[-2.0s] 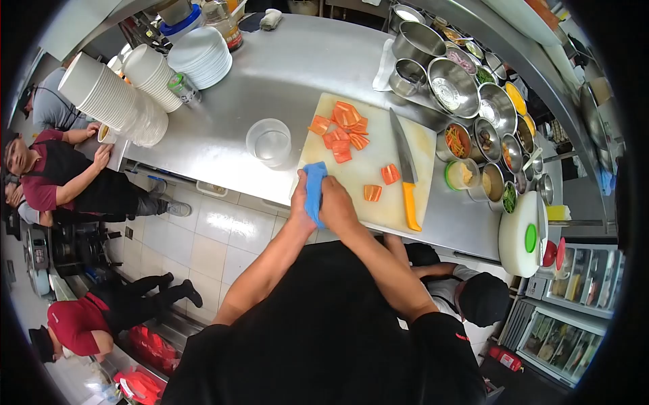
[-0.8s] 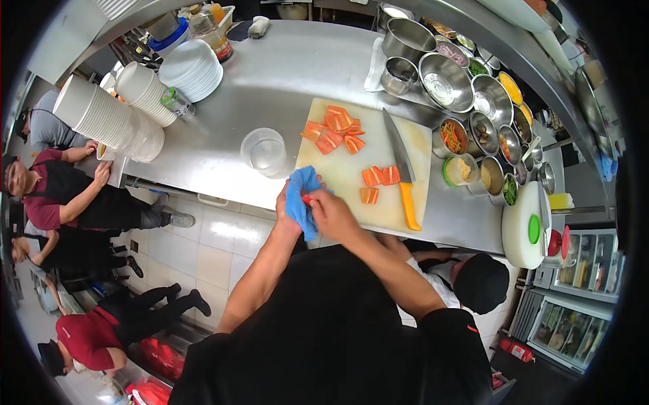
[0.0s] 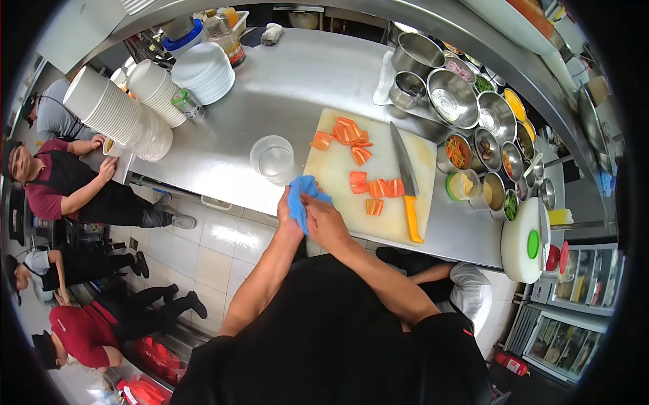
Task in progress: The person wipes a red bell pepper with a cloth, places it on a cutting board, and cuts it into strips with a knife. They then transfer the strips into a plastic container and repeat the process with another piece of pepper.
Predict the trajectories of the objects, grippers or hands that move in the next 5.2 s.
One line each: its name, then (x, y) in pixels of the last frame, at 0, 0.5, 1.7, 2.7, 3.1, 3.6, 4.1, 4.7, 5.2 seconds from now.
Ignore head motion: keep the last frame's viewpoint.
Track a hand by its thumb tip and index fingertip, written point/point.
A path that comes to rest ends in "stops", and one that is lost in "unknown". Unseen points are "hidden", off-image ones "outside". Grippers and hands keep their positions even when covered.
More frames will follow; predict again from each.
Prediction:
red pepper piece: (361, 155) (359, 152) (381, 170) stops
red pepper piece: hidden hidden hidden (348, 128) (318, 209) (326, 180) hidden hidden hidden
red pepper piece: hidden hidden (362, 139) (362, 139) (362, 139) (363, 144) (306, 215) (316, 176) hidden
red pepper piece: hidden hidden hidden hidden (343, 129) (343, 129) (343, 129) (343, 127) (315, 205)
left hand: (287, 182)/(309, 176) (275, 187)/(296, 177) (281, 185)/(299, 179) (284, 175)/(307, 168) (291, 177)/(313, 171) (281, 180)/(303, 173) (292, 172)/(310, 168) (282, 176)/(300, 169) (292, 172)/(314, 167)
right hand: (310, 208)/(305, 200) (360, 157)/(362, 155) (317, 145)/(320, 144) (353, 140)/(348, 134) (321, 205)/(318, 200) (367, 146)/(366, 136) (312, 214)/(308, 208) (344, 134)/(341, 128) (326, 202)/(324, 198)

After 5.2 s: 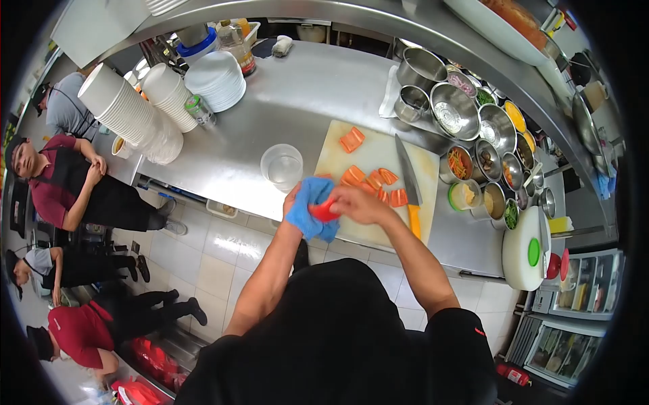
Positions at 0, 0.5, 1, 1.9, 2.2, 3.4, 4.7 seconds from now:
blue cloth: (311, 208) (310, 213) (315, 210) (317, 214) (311, 208) (314, 210) (458, 233)
yellow-handled knife: (412, 192) (412, 192) (412, 192) (412, 192) (412, 192) (412, 192) (432, 188)
red pepper piece: hidden hidden (355, 144) (332, 189) (321, 210) hidden hidden
red pepper piece: hidden hidden hidden (357, 154) (357, 154) (351, 184) (382, 154)
left hand: (301, 179)/(323, 174) (291, 187)/(309, 183) (298, 185)/(317, 181) (304, 178)/(320, 179) (296, 178)/(314, 176) (298, 176)/(316, 177) (370, 210)/(344, 169)
right hand: (334, 208)/(332, 205) (342, 140)/(348, 139) (361, 141)/(361, 140) (322, 197)/(318, 186) (331, 211)/(327, 204) (360, 179)/(357, 174) (404, 218)/(417, 196)

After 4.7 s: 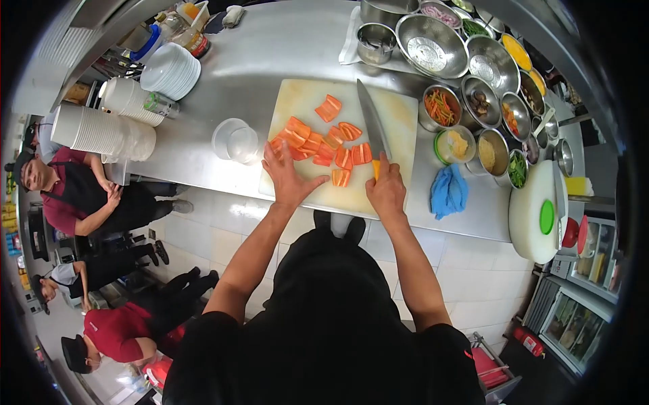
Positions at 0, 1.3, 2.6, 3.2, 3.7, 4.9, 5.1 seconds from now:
yellow-handled knife: (378, 145) (397, 190) (463, 201) (544, 127) (558, 135) (446, 216) (398, 221)
left hand: (327, 173)/(282, 135) (349, 106)/(342, 102) (389, 140)/(391, 138) (483, 140)/(483, 130) (520, 123)/(518, 116) (320, 187)/(329, 177) (313, 174)/(323, 165)
right hand: (373, 178)/(385, 151) (399, 209)/(399, 211) (452, 223)/(456, 222) (529, 132)/(531, 140) (546, 142)/(549, 145) (445, 223)/(441, 224) (406, 238)/(407, 243)

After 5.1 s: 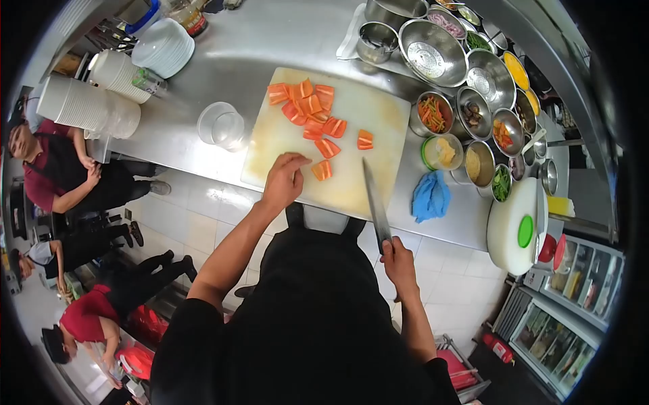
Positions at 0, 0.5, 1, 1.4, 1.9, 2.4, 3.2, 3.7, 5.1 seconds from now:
yellow-handled knife: (380, 223) (334, 219) (371, 211) (362, 218) (359, 216) (348, 207) (355, 223) (356, 229) (354, 235)
red pepper piece: (313, 130) (313, 130) (316, 133) (319, 156) (328, 166) stops
left hand: (298, 168)/(309, 160) (283, 128)/(296, 120) (311, 139)/(318, 132) (298, 155)/(316, 147) (317, 172)/(327, 170) (317, 171)/(324, 172) (315, 170)/(327, 171) (316, 170)/(328, 170) (313, 175)/(323, 174)
right hand: (386, 239)/(386, 244) (347, 237)/(354, 241) (381, 228)/(383, 232) (368, 235)/(373, 228) (363, 234)/(369, 226) (350, 220)/(352, 217) (357, 243)/(361, 237) (363, 249)/(365, 245) (359, 259)/(364, 251)

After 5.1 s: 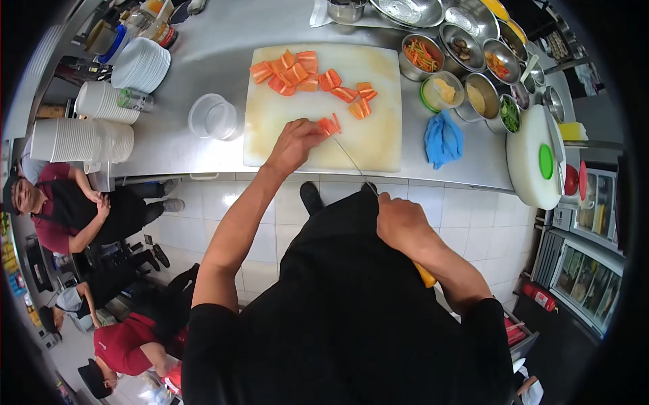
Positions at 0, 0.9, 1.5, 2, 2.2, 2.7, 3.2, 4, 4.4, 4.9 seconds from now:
yellow-handled knife: (372, 189) (368, 187) (356, 178) (348, 172) (365, 193) (364, 194) (363, 194) (350, 177) (357, 197) (355, 167)
left hand: (314, 139)/(325, 135) (314, 138)/(322, 134) (312, 140)/(320, 136) (313, 141)/(316, 137) (313, 141)/(315, 138) (313, 142)/(314, 138) (313, 142)/(314, 138) (313, 142)/(314, 139) (286, 108)/(291, 96) (285, 111)/(287, 101)
right hand: (383, 214)/(387, 205) (378, 206)/(381, 202) (364, 195)/(366, 187) (358, 188)/(361, 184) (377, 214)/(380, 208) (377, 218)/(380, 212) (377, 218)/(380, 211) (360, 192)/(361, 185) (373, 215)/(376, 205) (366, 183)/(370, 174)

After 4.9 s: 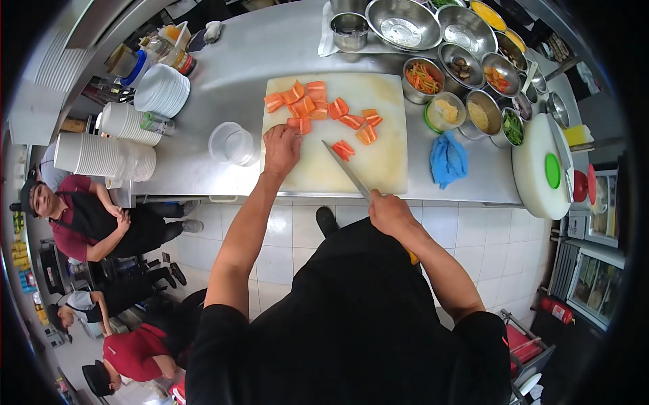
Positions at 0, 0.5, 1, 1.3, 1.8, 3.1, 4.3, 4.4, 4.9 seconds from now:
yellow-handled knife: (363, 190) (363, 193) (360, 189) (361, 193) (350, 188) (364, 206) (358, 203) (353, 202) (364, 216)
red pepper piece: (299, 125) (307, 140) (319, 156) (320, 160) stops
left hand: (297, 139)/(298, 130) (292, 154)/(308, 146) (303, 163)/(315, 159) (309, 165)/(319, 161) (307, 164)/(318, 164) (305, 166)/(318, 161) (309, 176)/(316, 169) stops
right hand: (373, 205)/(377, 197) (370, 203)/(375, 197) (368, 199)/(371, 194) (373, 208)/(373, 202) (355, 197)/(358, 195) (376, 223)/(379, 217) (367, 218)/(370, 213) (359, 214)/(363, 209) (376, 236)/(380, 232)

